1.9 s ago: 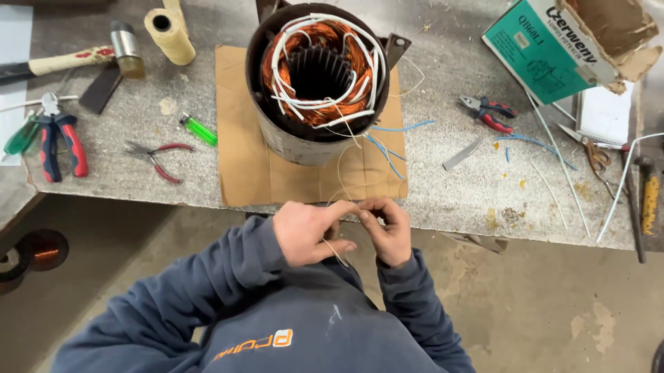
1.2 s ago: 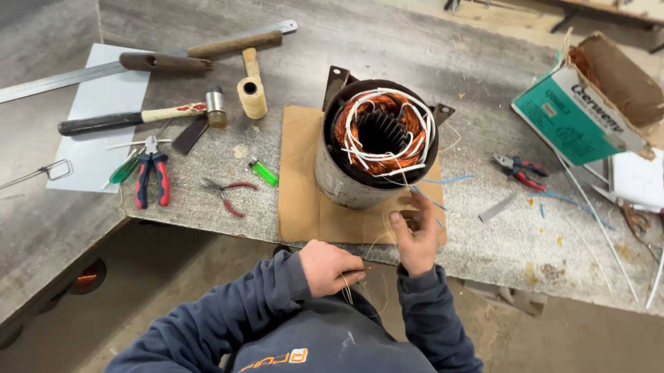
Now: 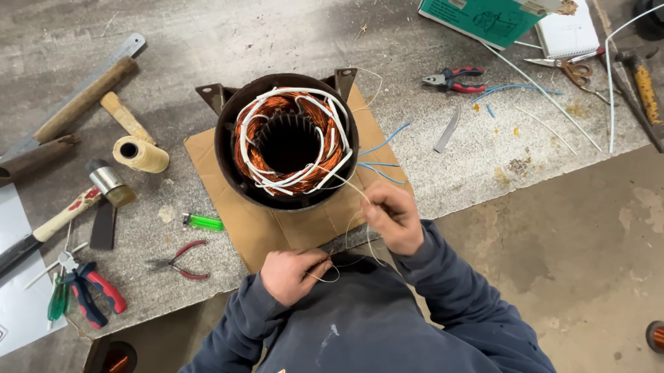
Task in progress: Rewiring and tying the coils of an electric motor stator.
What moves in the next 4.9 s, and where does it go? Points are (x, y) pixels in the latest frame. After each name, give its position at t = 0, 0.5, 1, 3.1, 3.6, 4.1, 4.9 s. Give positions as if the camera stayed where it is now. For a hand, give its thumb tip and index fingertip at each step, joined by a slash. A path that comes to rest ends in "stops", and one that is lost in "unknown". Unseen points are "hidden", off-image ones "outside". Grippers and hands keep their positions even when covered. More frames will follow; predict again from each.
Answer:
thin cream lacing string: (361, 202) (410, 202) (350, 233) (386, 189) (369, 243) (383, 242) (356, 245)
left hand: (328, 266)/(326, 260) (340, 259)/(337, 253) (351, 279)/(365, 244) (372, 248)/(376, 245) (411, 292)/(411, 283) (377, 301)/(381, 274) (385, 299)/(385, 272)
right hand: (368, 205)/(369, 208) (520, 236)/(503, 245) (396, 242)/(399, 237) outside (518, 262)/(498, 245) (427, 309)/(422, 313) (398, 315)/(397, 310)

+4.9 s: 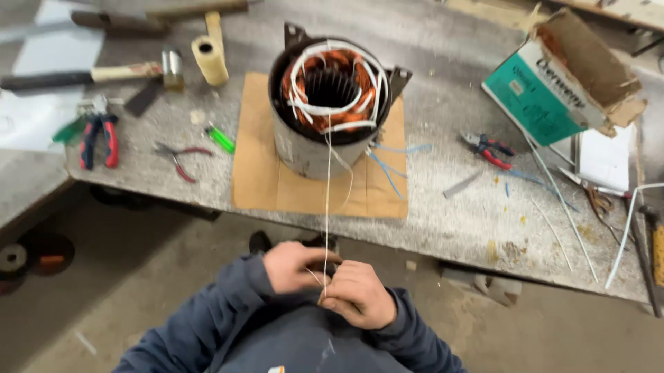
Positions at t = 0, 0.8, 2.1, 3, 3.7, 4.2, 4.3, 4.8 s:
thin cream lacing string: (327, 223) (364, 256) (245, 220) (249, 207) (342, 242) (202, 268) (182, 266) (212, 219)
left hand: (325, 286)/(338, 265) (344, 318)/(344, 313) (148, 218)/(166, 234) (256, 232)/(266, 239) (355, 289)/(343, 283) (89, 219)/(79, 243) (90, 219)/(82, 242) (125, 194)/(133, 219)
right hand: (329, 294)/(331, 293) (372, 301)/(355, 302) (444, 291)/(430, 292) outside (372, 289)/(374, 286) (476, 351)/(473, 350) outside outside

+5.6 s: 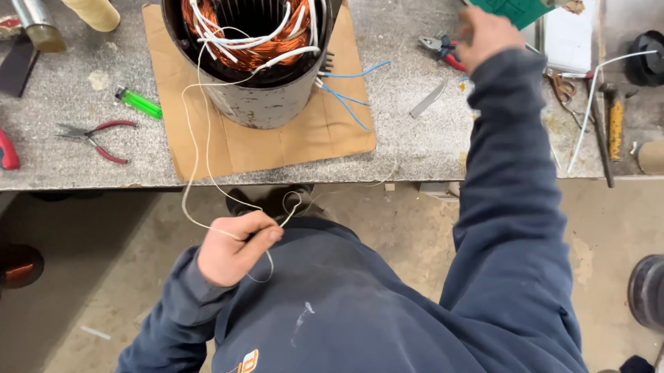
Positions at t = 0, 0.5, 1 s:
thin cream lacing string: (223, 193) (239, 220) (239, 205)
left hand: (274, 230)/(274, 232) (310, 233)/(312, 223) (299, 242)/(295, 228)
right hand: (464, 39)/(459, 16) (433, 177)/(423, 179) (479, 122)/(487, 97)

